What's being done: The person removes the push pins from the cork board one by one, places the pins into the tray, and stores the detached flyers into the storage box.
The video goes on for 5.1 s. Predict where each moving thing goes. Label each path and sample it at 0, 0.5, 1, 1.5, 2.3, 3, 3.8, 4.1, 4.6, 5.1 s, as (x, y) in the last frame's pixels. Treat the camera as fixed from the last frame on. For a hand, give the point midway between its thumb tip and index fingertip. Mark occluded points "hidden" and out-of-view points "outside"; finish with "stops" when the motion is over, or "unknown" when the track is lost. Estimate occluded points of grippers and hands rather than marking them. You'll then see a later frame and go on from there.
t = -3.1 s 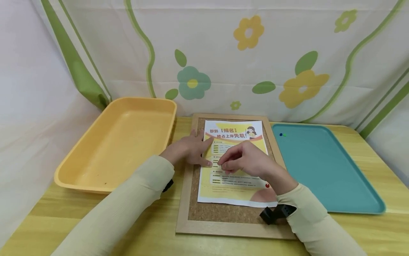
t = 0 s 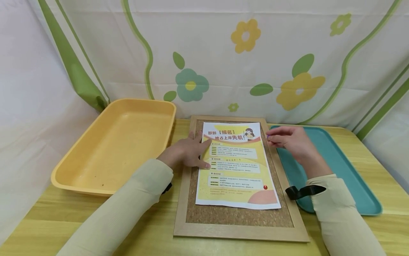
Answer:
right hand: (268, 134) (274, 137) (281, 138) (285, 140) stops

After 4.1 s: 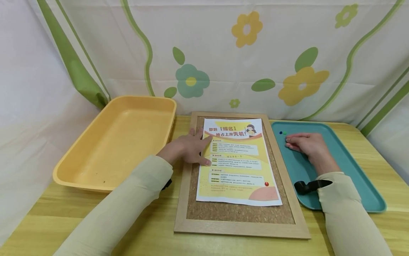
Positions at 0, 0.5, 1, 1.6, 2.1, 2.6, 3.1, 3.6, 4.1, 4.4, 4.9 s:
right hand: (289, 137) (288, 137) (288, 137) (289, 138) (285, 136) (280, 146) (274, 161) (269, 181) (267, 189) stops

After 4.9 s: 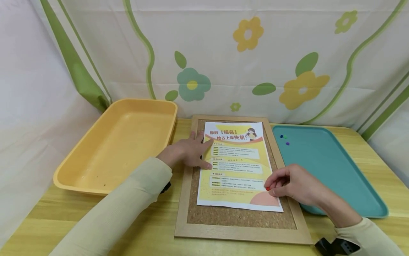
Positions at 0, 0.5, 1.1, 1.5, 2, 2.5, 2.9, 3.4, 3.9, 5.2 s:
red push pin: (268, 188) (268, 188) (268, 188) (268, 188) (268, 188) (269, 188) (269, 188) (270, 184) (270, 183) (284, 157)
right hand: (268, 194) (269, 193) (271, 194) (271, 194) (270, 194) (269, 193) (270, 192) (271, 189) (271, 187) (284, 158)

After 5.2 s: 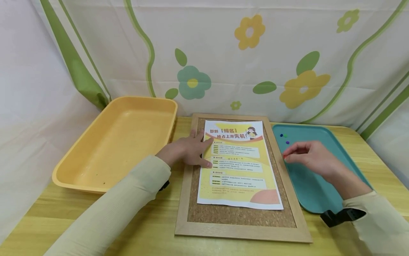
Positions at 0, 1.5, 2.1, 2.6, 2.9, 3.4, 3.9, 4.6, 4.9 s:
red push pin: (284, 156) (292, 147) (291, 148) (290, 148) (290, 148) hidden hidden hidden hidden
right hand: (284, 157) (294, 147) (292, 148) (281, 133) (270, 127) (263, 127) stops

